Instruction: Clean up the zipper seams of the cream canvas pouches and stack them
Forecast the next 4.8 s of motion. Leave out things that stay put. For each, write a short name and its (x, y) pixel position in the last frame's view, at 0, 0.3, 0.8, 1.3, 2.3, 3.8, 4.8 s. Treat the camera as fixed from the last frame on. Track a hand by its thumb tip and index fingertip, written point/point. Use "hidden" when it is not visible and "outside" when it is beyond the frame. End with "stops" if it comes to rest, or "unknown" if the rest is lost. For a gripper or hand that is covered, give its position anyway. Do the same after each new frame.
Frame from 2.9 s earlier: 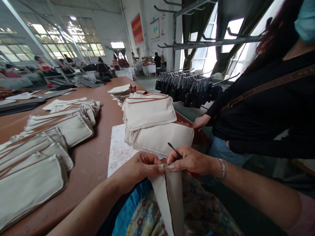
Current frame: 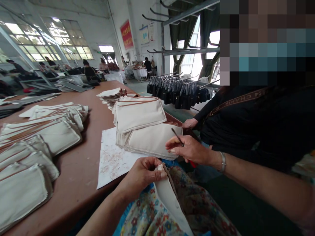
red-handled thread snips: (183, 146) (168, 155) (170, 155) (168, 154) (172, 159) (165, 161) (169, 160)
cream canvas zipper pouch: (170, 199) (165, 199) (167, 194) (168, 195) (169, 200) (155, 205) (160, 205)
left hand: (167, 175)/(161, 172) (162, 173)/(160, 175) (164, 167)/(161, 174) (162, 168)/(160, 172) (166, 169)/(161, 176) (153, 181)/(153, 185) (156, 168)/(157, 172)
right hand: (171, 153)/(166, 149) (163, 170)/(158, 165) (165, 163)/(165, 165) (161, 166)/(164, 165) (166, 167)/(164, 169) (160, 173)/(172, 178) (158, 168)/(169, 173)

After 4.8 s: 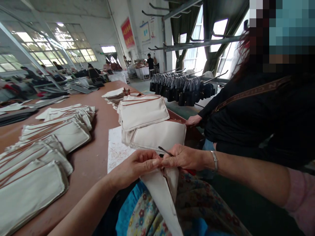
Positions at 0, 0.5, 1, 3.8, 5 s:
red-handled thread snips: (172, 155) (174, 154) (173, 157) (181, 112) (158, 142)
cream canvas zipper pouch: (164, 197) (171, 199) (171, 204) hidden (44, 189)
cream canvas zipper pouch: (144, 113) (144, 113) (144, 113) (145, 106) (146, 192)
left hand: (160, 163)/(161, 167) (160, 172)/(160, 176) (161, 174)/(159, 182) (150, 99)/(148, 98) (141, 159)/(140, 159)
right hand: (162, 163)/(173, 168) (164, 166)/(166, 171) (166, 175)/(169, 174) (174, 106)/(172, 108) (149, 159)/(142, 150)

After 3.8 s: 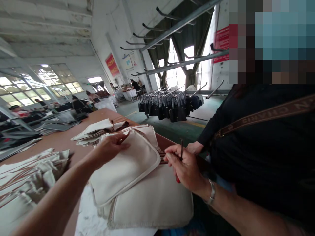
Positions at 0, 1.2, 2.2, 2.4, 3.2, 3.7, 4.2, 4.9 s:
red-handled thread snips: (180, 161) outside outside outside outside outside outside outside

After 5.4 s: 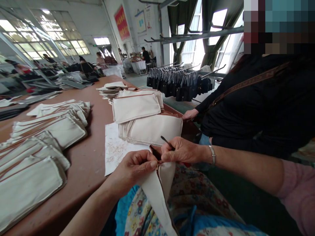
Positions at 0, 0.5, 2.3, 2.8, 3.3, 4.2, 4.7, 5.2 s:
red-handled thread snips: (172, 147) (169, 147) (176, 132) (170, 109) (136, 152) (160, 143) (159, 145) (163, 146)
cream canvas zipper pouch: (159, 193) (162, 197) hidden (174, 150) (165, 164) (151, 186) (155, 187) (158, 190)
right hand: (161, 159)/(168, 163) (161, 168)/(165, 166) (164, 149)/(170, 153) (161, 125)/(165, 133) (129, 191)/(126, 173) (152, 161)/(152, 157) (153, 162)/(156, 158) (159, 154)/(161, 156)

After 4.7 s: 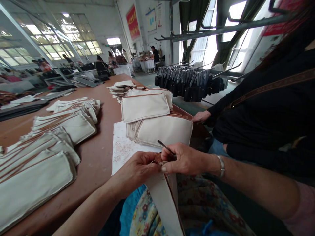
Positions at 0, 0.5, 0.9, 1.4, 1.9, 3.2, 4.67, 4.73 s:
red-handled thread snips: (170, 151) (175, 153) (172, 166) (175, 155) (179, 158) (185, 164) (144, 107) (145, 108)
cream canvas zipper pouch: (165, 200) (169, 204) (171, 208) (171, 211) (175, 207) (181, 218) hidden hidden
cream canvas zipper pouch: (145, 107) (145, 107) (145, 107) (145, 107) (145, 107) (145, 107) (138, 102) (142, 104)
left hand: (165, 168)/(163, 174) (170, 172)/(166, 176) (171, 173)/(168, 178) (169, 174)/(169, 181) (166, 177)/(164, 187) (168, 180)/(165, 190) (143, 106)/(143, 101) (147, 102)/(146, 99)
right hand: (163, 170)/(167, 165) (170, 162)/(172, 163) (175, 174)/(183, 176) (168, 176)/(167, 166) (171, 173)/(169, 176) (175, 181)/(177, 183) (131, 99)/(128, 106) unknown

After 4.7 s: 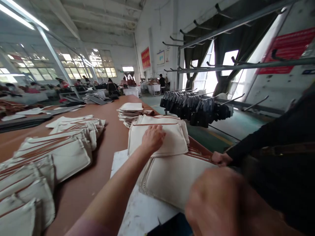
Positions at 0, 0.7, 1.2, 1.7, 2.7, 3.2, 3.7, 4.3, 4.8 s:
red-handled thread snips: (188, 174) (233, 215) outside outside outside outside outside outside outside
cream canvas zipper pouch: (158, 138) (167, 140) hidden hidden hidden hidden hidden hidden hidden
left hand: (164, 134)/(162, 130) (164, 122)/(165, 121) outside unknown

